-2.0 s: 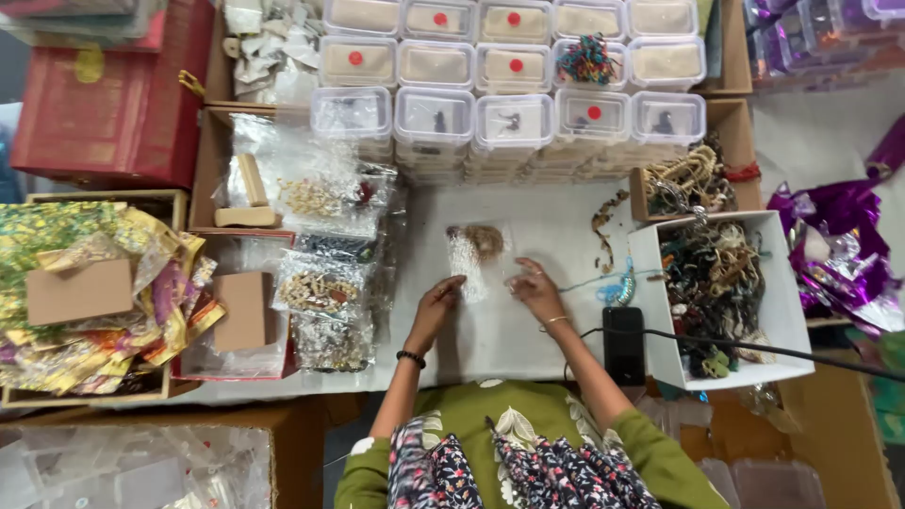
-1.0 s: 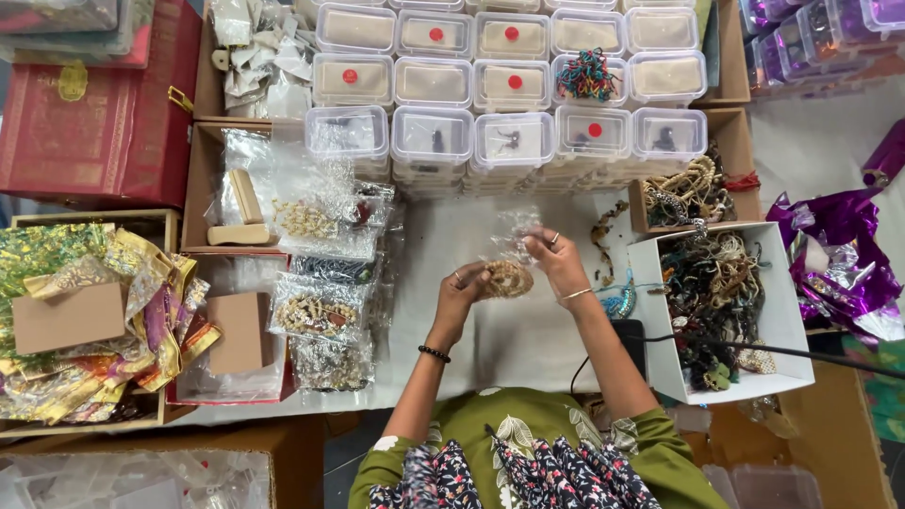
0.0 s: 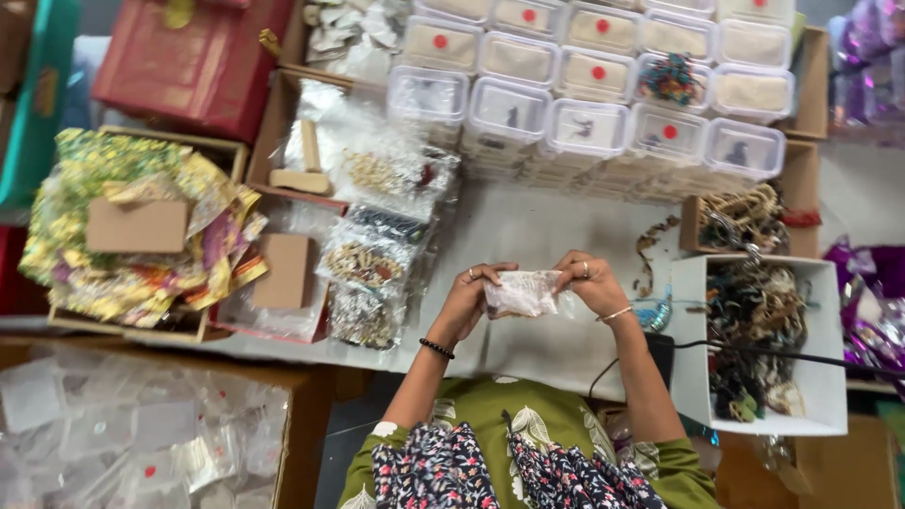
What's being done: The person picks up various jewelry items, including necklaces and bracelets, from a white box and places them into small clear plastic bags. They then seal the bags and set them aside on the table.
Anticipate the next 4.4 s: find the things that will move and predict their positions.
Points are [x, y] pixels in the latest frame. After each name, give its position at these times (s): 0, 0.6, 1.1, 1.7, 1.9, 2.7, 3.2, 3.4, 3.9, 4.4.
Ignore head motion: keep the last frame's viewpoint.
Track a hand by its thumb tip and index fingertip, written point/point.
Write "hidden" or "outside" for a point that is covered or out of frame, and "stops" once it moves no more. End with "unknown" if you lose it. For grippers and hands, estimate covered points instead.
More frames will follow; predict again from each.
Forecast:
clear bag of gold beads: [523, 294] [481, 305] [475, 282] [492, 208] [478, 211] [494, 204] stops
silver bead chain: [749, 253] [749, 253] [749, 253] [749, 253] [749, 253] [749, 253] [749, 253] [749, 253] [739, 247] [861, 225]
left hand: [493, 279]/[497, 282] [456, 309]/[467, 295] [422, 313]/[433, 294] [421, 341]/[432, 326] [437, 342]/[450, 328] [511, 338]/[515, 326] [496, 343]/[500, 331] [484, 341]/[489, 332] [488, 336]/[491, 327] [456, 332]/[460, 325]
right hand: [565, 289]/[557, 287] [523, 286]/[505, 274] [498, 281]/[482, 272] [519, 219]/[499, 219] [511, 221]/[482, 215] [706, 288]/[726, 270] [738, 315]/[745, 316] [772, 330]/[778, 326] [726, 243]/[748, 241] [869, 235]/[889, 235]

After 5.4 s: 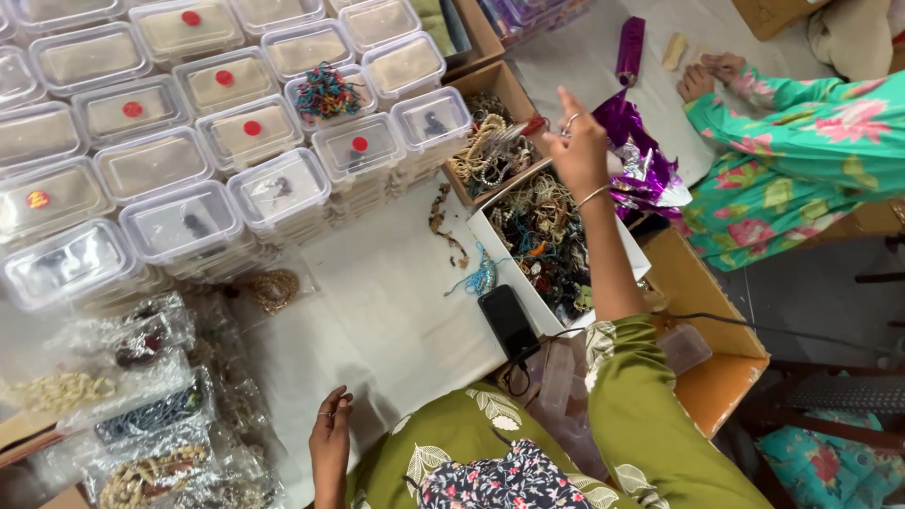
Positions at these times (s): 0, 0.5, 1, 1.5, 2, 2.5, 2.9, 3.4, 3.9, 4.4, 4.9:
silver bead chain: [515, 140] [492, 157] stops
tangled bunch of bead necklaces: [544, 236] [535, 236] [542, 240] [531, 233] [540, 237] [538, 230] [553, 209] [612, 212] [579, 215] [534, 221] [630, 208]
left hand: [342, 401]/[342, 388] [336, 405]/[337, 392] [333, 406]/[332, 394] [334, 403]/[333, 390] [329, 409]/[330, 397] [331, 404]/[330, 391] [314, 404]/[316, 390] [336, 378]/[338, 364] [334, 380]/[336, 367] [328, 387]/[329, 373] [306, 405]/[307, 391]
right hand: [549, 133]/[564, 90] [543, 273]/[533, 267] [581, 220]/[568, 219] [549, 224]/[549, 217] [589, 264]/[562, 255] [497, 218]/[509, 186] [582, 205]/[577, 191] [683, 191]/[664, 174] [633, 178]/[618, 173] [528, 218]/[529, 204] [683, 172]/[691, 156]

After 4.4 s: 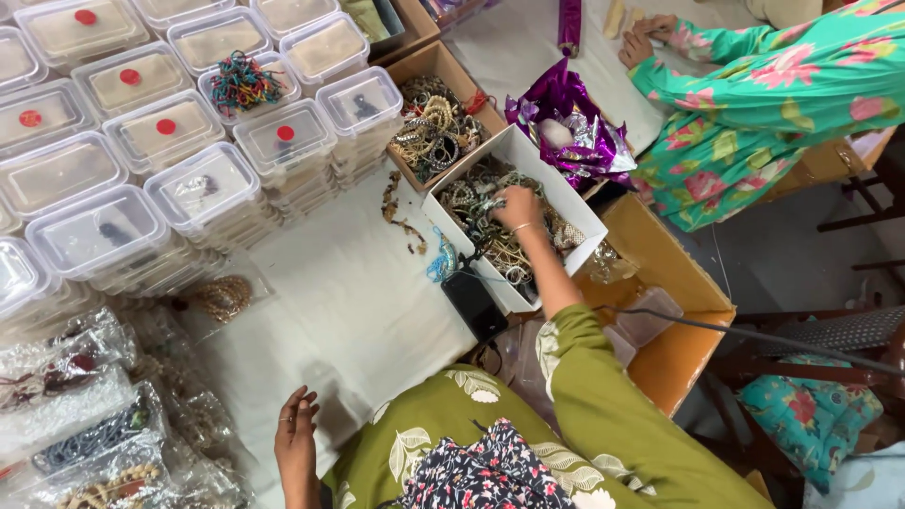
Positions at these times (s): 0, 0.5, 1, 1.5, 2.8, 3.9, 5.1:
dark twisted bead necklace: hidden hidden hidden hidden [537, 256] [409, 264] [344, 295]
tangled bunch of bead necklaces: [501, 213] [583, 191] [502, 226] [498, 219] [508, 214] stops
left hand: [304, 403]/[305, 389] [284, 424]/[286, 410] [311, 411]/[313, 397] [302, 404]/[303, 392] [292, 423]/[306, 410] [363, 268]/[355, 254] [244, 366]/[299, 365]
right hand: [494, 211]/[493, 197] [629, 148]/[635, 132] [524, 267]/[511, 219] [512, 264]/[503, 206] [532, 258]/[541, 249] [486, 227]/[456, 200] [386, 202]/[383, 196]

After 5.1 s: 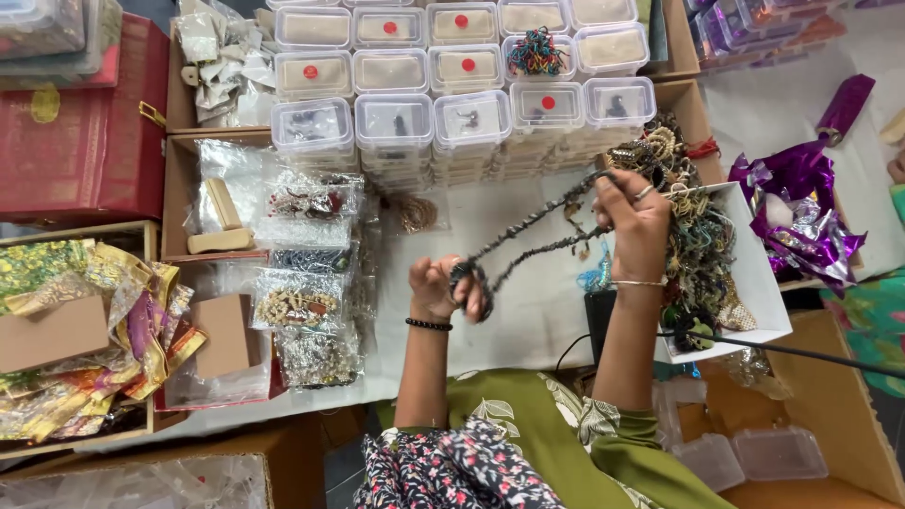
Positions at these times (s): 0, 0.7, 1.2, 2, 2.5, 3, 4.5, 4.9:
dark twisted bead necklace: [526, 243] [485, 273] [492, 266] [481, 281] [466, 245] [469, 239] hidden [471, 278]
left hand: [424, 263]/[463, 283] [489, 242]/[506, 269] [496, 241]/[514, 271] [468, 230]/[491, 267] [444, 224]/[479, 226] [485, 255]/[480, 251] [425, 278]/[424, 266] [260, 206]/[255, 196]
right hand: [603, 180]/[599, 176] [510, 260]/[502, 250] [487, 278]/[470, 255] [495, 276]/[483, 259] [465, 281]/[467, 268] [492, 238]/[492, 225] [454, 263]/[439, 265] [468, 252]/[458, 255]

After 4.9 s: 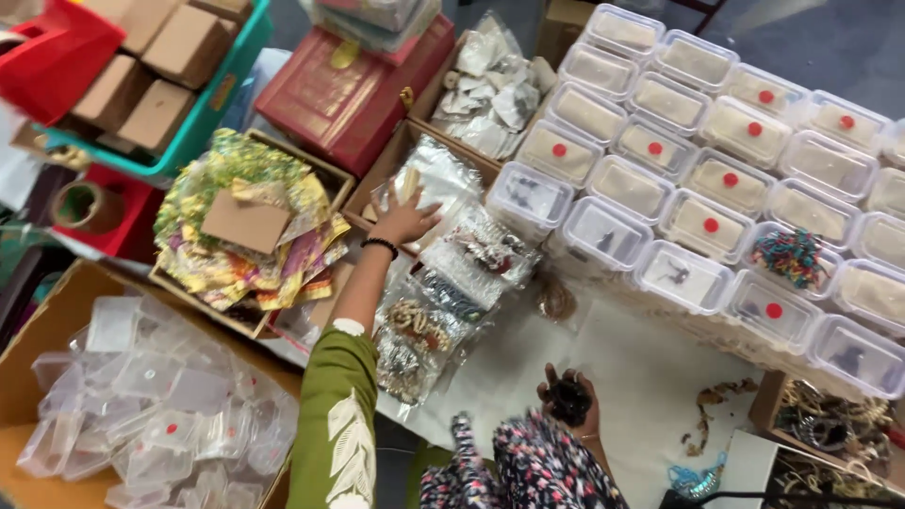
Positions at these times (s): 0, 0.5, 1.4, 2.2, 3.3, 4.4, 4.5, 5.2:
dark twisted bead necklace: [568, 400] [566, 399] [629, 476] [628, 489] [636, 491] [613, 450] [610, 448] [594, 425]
small clear plastic bag: hidden [437, 189] [578, 375] [572, 403] [566, 407] [590, 405] stops
left hand: [440, 217]/[439, 204] [429, 212]/[429, 205] [569, 413]/[582, 397] [550, 446]/[560, 439] [553, 440]/[548, 430] [581, 423]/[580, 419] stops
right hand: [581, 374]/[572, 372] [579, 373]/[569, 370] [652, 458]/[643, 445] [657, 474]/[650, 461] [664, 481]/[660, 460] [635, 451]/[635, 429] [634, 450]/[632, 425] [593, 447]/[610, 430]

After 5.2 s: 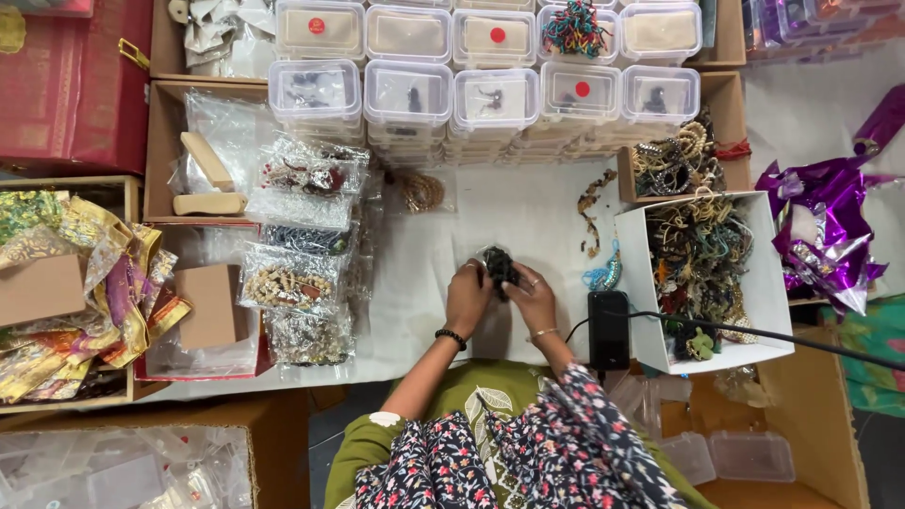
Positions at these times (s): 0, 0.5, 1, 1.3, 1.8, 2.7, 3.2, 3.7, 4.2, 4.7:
dark twisted bead necklace: [498, 267] [478, 264] [453, 263] [451, 277] [445, 277] [444, 276] [458, 275] [493, 282] [475, 243] [462, 217]
small clear plastic bag: [482, 256] [468, 260] [450, 265] [446, 276] [441, 280] [441, 279] [455, 275] [488, 273] [477, 232] [467, 205]
left hand: [485, 273]/[481, 272] [463, 270]/[458, 266] [435, 291]/[433, 281] [443, 330]/[439, 316] [463, 318]/[472, 300] [462, 316]/[471, 302] [416, 290]/[412, 286] [481, 293]/[483, 239] [460, 250]/[469, 218] [455, 215]/[463, 201]
right hand: [505, 285]/[513, 263] [484, 306]/[477, 288] [456, 321]/[459, 278] [469, 315]/[466, 279] [483, 287]/[478, 277] [516, 266]/[475, 257] [492, 266]/[492, 258] [512, 274]/[512, 238] [565, 230]/[581, 202] [521, 268]/[532, 218]

